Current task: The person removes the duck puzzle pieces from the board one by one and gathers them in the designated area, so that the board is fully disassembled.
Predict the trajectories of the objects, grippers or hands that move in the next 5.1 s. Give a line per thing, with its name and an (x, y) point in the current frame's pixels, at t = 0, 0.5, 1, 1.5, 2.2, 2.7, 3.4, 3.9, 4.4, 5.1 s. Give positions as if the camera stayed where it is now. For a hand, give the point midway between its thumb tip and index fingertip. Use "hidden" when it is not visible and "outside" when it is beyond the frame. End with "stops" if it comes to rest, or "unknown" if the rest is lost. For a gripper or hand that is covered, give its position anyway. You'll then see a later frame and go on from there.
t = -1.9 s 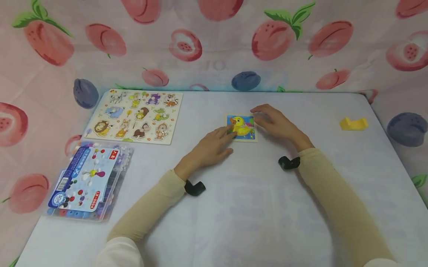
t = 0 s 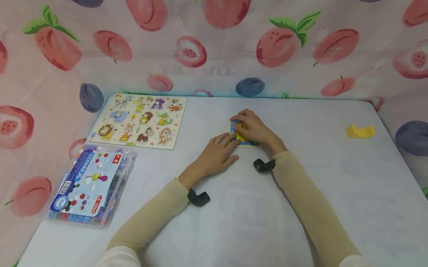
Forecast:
blue puzzle piece with orange beak: (235, 125) (234, 125) (235, 124) (248, 121) (268, 122) (279, 122) (283, 124) stops
right hand: (233, 124) (233, 123) (234, 120) (249, 117) (269, 117) (280, 117) (284, 120) (288, 116) (277, 115) (244, 123)

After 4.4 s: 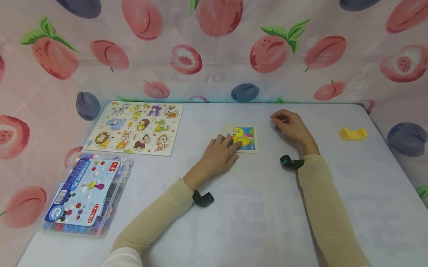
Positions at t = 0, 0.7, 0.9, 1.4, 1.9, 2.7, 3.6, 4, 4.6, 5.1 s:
puzzle piece with duck head: (240, 131) (240, 131) hidden hidden hidden (239, 132) (239, 133) (239, 131) (241, 128) (254, 126)
left hand: (241, 149) (241, 149) (242, 149) (243, 149) (246, 148) (249, 148) (255, 148) stops
right hand: (272, 119) (239, 127) (234, 129) (233, 130) (234, 130) (235, 128) (236, 127) (237, 126) (239, 124) (253, 120)

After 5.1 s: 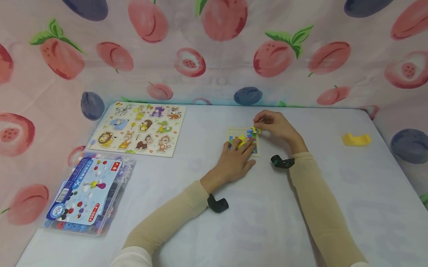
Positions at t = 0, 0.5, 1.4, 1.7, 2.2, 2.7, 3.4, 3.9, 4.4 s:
puzzle piece with duck head: (256, 130) (276, 129) (296, 132) stops
right hand: (255, 123) (275, 121) (295, 125) (295, 126) (295, 125) (294, 123) (275, 124) (260, 128) (254, 134)

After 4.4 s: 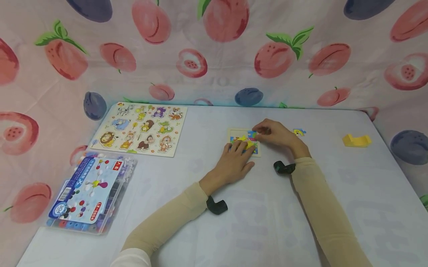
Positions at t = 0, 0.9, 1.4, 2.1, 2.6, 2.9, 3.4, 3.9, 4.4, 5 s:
blue corner puzzle piece: (253, 134) (254, 133) (257, 130) (276, 125) (293, 124) (300, 125) (308, 128) stops
right hand: (255, 134) (255, 133) (257, 131) (278, 122) (295, 119) (303, 120) (310, 122) (312, 126) (311, 124) (288, 119)

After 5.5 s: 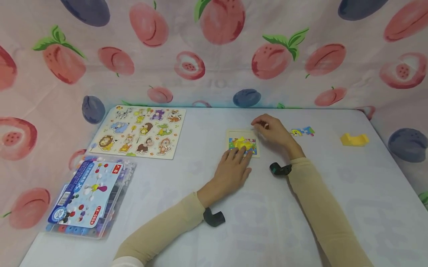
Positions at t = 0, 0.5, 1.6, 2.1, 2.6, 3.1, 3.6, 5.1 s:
blue and yellow edge puzzle piece: (233, 142) (233, 142) (232, 141) (233, 141) (232, 140) (237, 138) (254, 137) (281, 141)
right hand: (255, 125) (239, 132) (233, 137) (233, 136) (232, 138) (238, 136) (254, 134) (279, 138)

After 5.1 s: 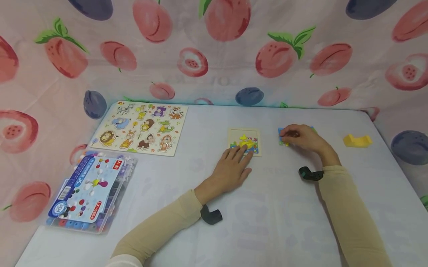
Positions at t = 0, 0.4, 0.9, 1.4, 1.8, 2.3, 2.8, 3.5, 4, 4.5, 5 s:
yellow duck body puzzle piece: (244, 141) (244, 141) (244, 141) (244, 141) (244, 141) (245, 141) (245, 140) (252, 138) (265, 137) (282, 137) (294, 141)
right hand: (282, 138) (281, 138) (276, 134) (252, 139) (247, 137) (247, 136) (248, 135) (252, 133) (266, 132) (281, 132) (294, 135)

